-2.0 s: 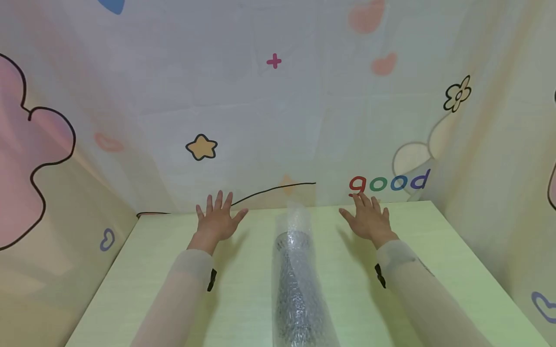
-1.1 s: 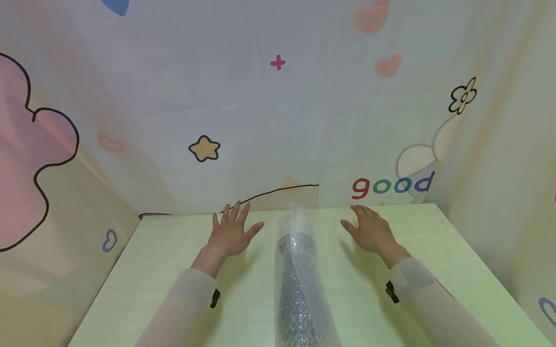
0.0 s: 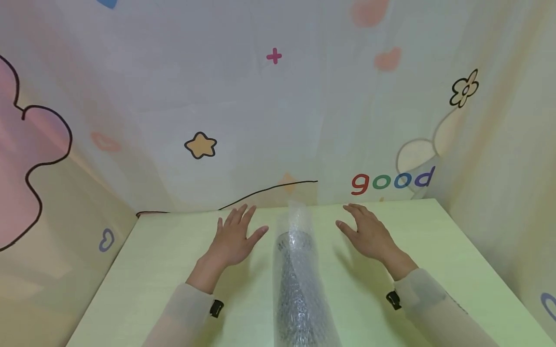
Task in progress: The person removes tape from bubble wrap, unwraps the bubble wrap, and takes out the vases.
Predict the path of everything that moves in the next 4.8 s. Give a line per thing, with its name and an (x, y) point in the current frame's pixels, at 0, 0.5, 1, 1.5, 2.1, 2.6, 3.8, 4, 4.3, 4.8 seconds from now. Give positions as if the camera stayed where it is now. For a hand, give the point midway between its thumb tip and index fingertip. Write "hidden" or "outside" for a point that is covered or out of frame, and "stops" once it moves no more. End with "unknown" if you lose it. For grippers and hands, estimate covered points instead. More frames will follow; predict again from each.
left hand: (265, 214) (267, 220) (273, 224) (279, 230) (283, 237) (286, 239) (290, 239) (291, 239) (290, 240) (291, 245)
right hand: (339, 212) (335, 215) (328, 221) (319, 233) (306, 243) stops

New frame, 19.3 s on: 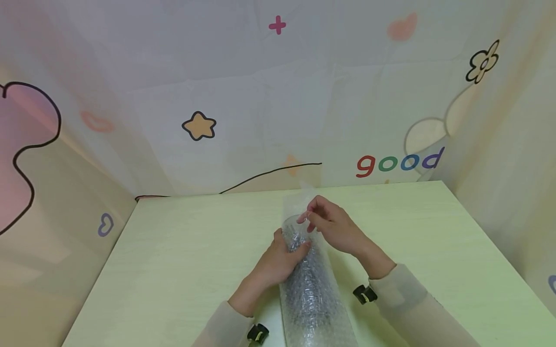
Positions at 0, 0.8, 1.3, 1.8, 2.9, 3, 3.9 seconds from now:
small piece of clear tape: (301, 221) (304, 218) (306, 218) (307, 217) (310, 216) (310, 216) (314, 214)
right hand: (309, 213) (310, 212) (312, 211) (314, 211) (316, 211) (316, 210) (322, 210)

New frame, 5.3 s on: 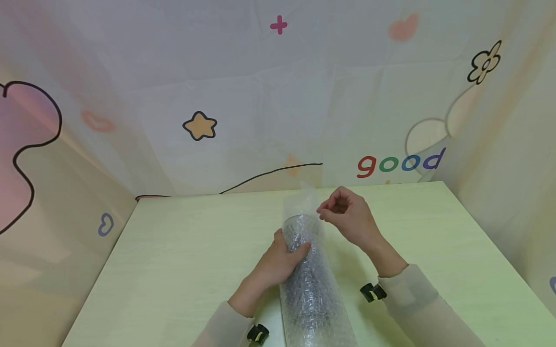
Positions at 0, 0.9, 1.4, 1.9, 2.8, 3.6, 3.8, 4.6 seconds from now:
small piece of clear tape: (318, 213) (318, 212) (322, 212) (328, 213) (328, 212) (335, 211) (337, 210) (340, 203)
right hand: (324, 208) (320, 205) (325, 205) (329, 203) (328, 206) (334, 206) (334, 205) (340, 207)

